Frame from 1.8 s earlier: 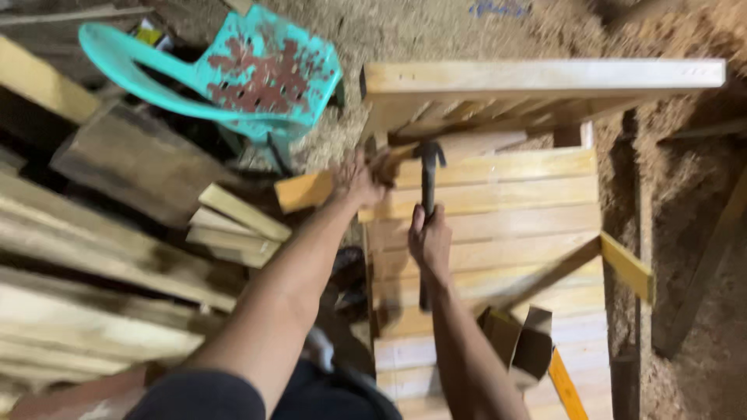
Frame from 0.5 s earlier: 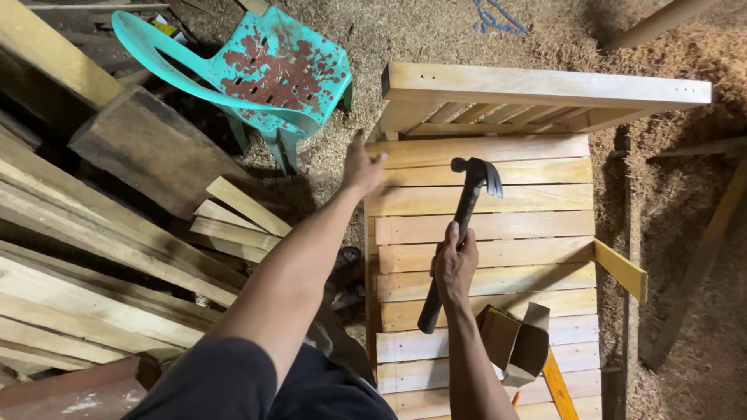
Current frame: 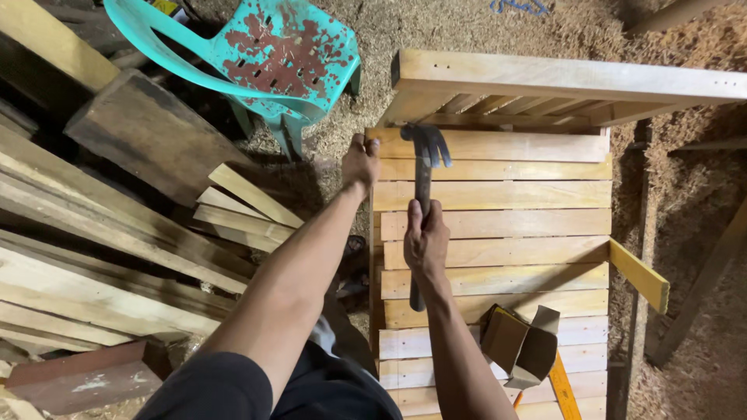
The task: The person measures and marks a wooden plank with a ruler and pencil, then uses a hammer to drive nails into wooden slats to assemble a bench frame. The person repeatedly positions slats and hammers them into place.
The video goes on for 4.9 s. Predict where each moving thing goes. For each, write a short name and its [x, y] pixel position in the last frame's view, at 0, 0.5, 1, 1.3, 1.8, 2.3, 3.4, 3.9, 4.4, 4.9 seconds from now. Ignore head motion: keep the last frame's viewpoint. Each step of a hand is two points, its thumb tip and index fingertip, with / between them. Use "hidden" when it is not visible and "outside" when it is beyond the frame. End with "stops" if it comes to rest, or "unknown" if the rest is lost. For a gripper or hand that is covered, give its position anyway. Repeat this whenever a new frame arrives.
claw hammer: [421, 208] [414, 202] [416, 197] [417, 196] [415, 197] [423, 193] [450, 245] [447, 218] [394, 223] [426, 203]
light wooden slat: [487, 145] [489, 146] [489, 148] [489, 145] [489, 147] [489, 145] [493, 190] stops
left hand: [375, 137]/[375, 141] [376, 132]/[370, 138] [375, 137]/[370, 140] [377, 134]/[369, 140] [376, 136]/[368, 139] [376, 142]/[368, 144] [395, 195]/[358, 161] [390, 180]/[377, 181] [390, 189]/[382, 191] [383, 156]/[380, 166]
right hand: [415, 201]/[414, 216] [405, 199]/[409, 207] [405, 194]/[411, 199] [407, 192]/[413, 202] [405, 202]/[413, 204] [411, 185]/[420, 195] [442, 224]/[430, 221] [421, 223]/[427, 211] [395, 216]/[390, 200] [390, 203]/[405, 213]

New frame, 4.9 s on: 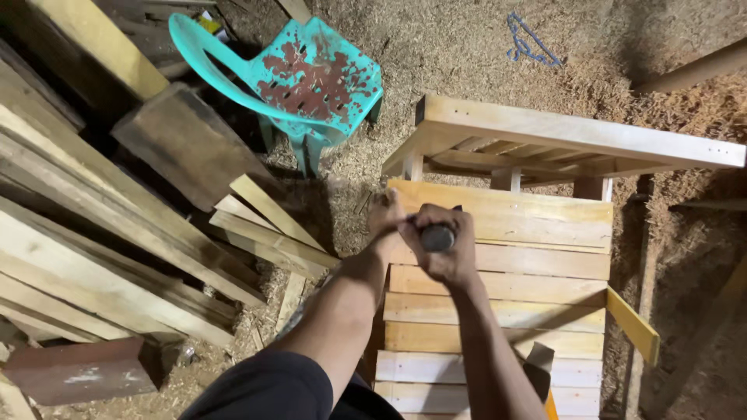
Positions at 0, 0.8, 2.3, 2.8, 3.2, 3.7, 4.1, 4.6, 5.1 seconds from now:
claw hammer: [434, 231] [503, 237] [449, 376] stops
left hand: [396, 182]/[392, 192] [412, 201]/[410, 178] [526, 371]/[542, 340] [514, 373]/[508, 330] [543, 373]/[539, 342] [554, 372]/[529, 335] [528, 405]/[536, 392] outside outside
right hand: [402, 227]/[415, 238] [538, 227]/[544, 248] outside outside [456, 416]/outside [420, 395]/[437, 400] outside outside outside

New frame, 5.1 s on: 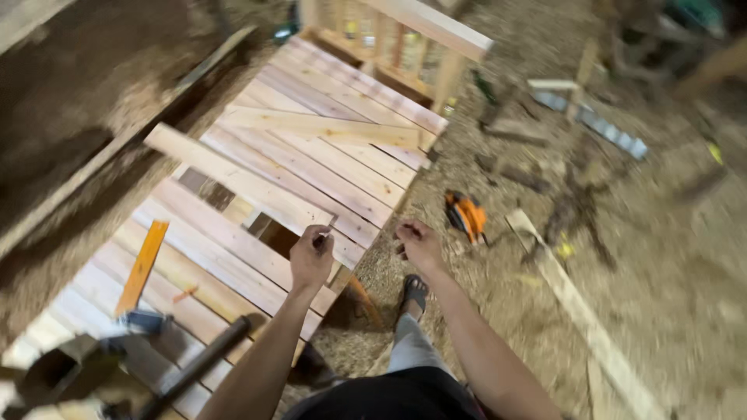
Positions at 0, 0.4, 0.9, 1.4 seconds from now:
claw hammer: [193, 371] [193, 371] [185, 377] [211, 315]
left hand: [331, 236]/[327, 228] [303, 249]/[296, 238] [239, 345]/[219, 330] [249, 286]/[233, 274]
right hand: [401, 226]/[398, 223] [344, 206]/[342, 208] [252, 259]/[255, 259] [255, 242]/[261, 242]

